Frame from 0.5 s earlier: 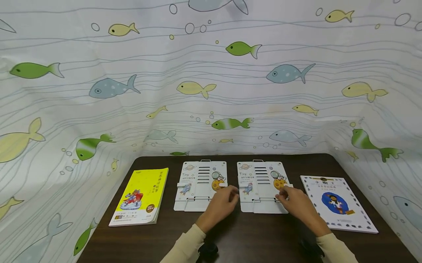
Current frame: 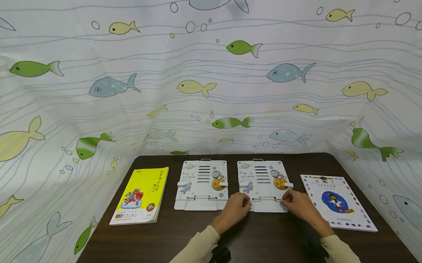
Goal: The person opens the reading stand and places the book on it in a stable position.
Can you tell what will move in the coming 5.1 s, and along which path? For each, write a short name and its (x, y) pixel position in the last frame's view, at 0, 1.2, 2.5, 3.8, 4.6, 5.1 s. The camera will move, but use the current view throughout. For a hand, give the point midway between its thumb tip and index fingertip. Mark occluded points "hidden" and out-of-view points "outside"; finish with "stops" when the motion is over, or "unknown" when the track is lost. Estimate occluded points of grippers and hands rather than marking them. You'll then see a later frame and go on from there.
left hand: (247, 204) (253, 212) (247, 195) (238, 184) (237, 176) (238, 174)
right hand: (280, 203) (284, 211) (286, 203) (287, 181) (289, 178) (291, 174)

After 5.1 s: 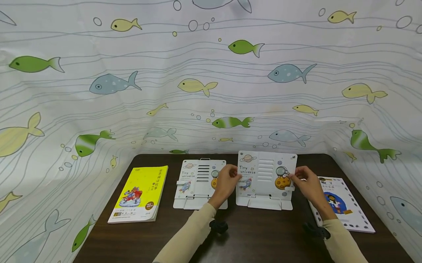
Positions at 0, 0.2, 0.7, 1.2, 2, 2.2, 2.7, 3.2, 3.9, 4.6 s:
white reading stand with space cartoon print: (266, 180) (266, 181) (266, 181) (262, 182) (250, 183) (249, 183) (248, 182) (248, 183) (246, 183) (253, 185)
left hand: (238, 174) (237, 173) (237, 171) (236, 164) (239, 155) (243, 155) (239, 157) (236, 180) (244, 194) (244, 195)
right hand: (290, 174) (291, 176) (291, 180) (285, 185) (256, 204) (247, 205) (243, 205) (242, 205) (251, 185) (257, 153)

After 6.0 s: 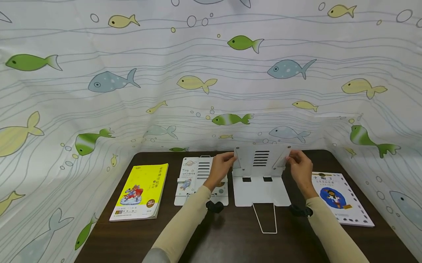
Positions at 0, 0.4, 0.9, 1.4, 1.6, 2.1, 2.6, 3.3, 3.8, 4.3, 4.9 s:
right hand: (287, 155) (287, 155) (279, 168) (263, 205) (260, 218) (258, 233) (262, 232) (263, 215) (263, 188) (268, 193) (267, 192)

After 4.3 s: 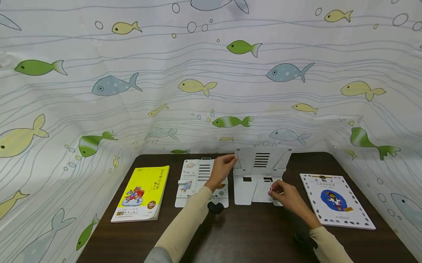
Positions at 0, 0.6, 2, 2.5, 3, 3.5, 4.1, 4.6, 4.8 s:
white reading stand with space cartoon print: (261, 172) (262, 174) (263, 178) (263, 178) (266, 178) (268, 178) (265, 176) stops
left hand: (235, 158) (235, 161) (234, 171) (234, 172) (243, 183) (260, 197) (274, 200) (270, 195) (262, 184)
right hand: (268, 195) (267, 194) (288, 179) (292, 170) (291, 161) (277, 151) (255, 150) (258, 150) (265, 154)

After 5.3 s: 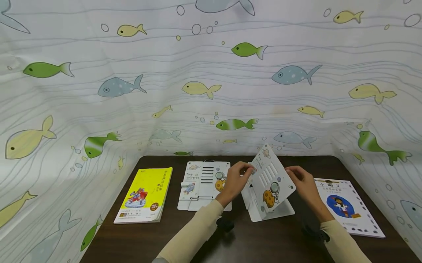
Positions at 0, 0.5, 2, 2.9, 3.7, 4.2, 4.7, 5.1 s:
white reading stand with space cartoon print: (269, 182) (267, 181) (269, 183) (269, 176) (266, 168) stops
left hand: (250, 168) (245, 160) (255, 158) (244, 161) (241, 161) (241, 160) (238, 158) (248, 162)
right hand: (284, 170) (290, 189) (283, 201) (297, 174) (290, 160) (290, 159) (294, 162) (313, 174)

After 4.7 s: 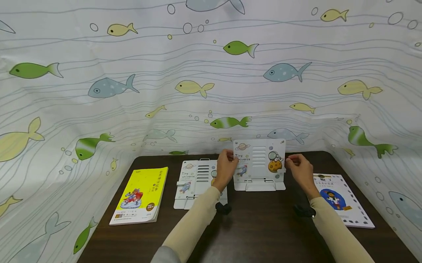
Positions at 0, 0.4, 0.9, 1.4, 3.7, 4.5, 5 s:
white book with blue circle illustration: (333, 199) (333, 199) (333, 199) (333, 199) (316, 202) (302, 183) (286, 172)
left hand: (232, 156) (242, 160) (268, 180) (287, 198) (293, 205) (279, 187) (264, 173)
right hand: (287, 159) (305, 170) (328, 183) (345, 196) (336, 206) (323, 186) (306, 174)

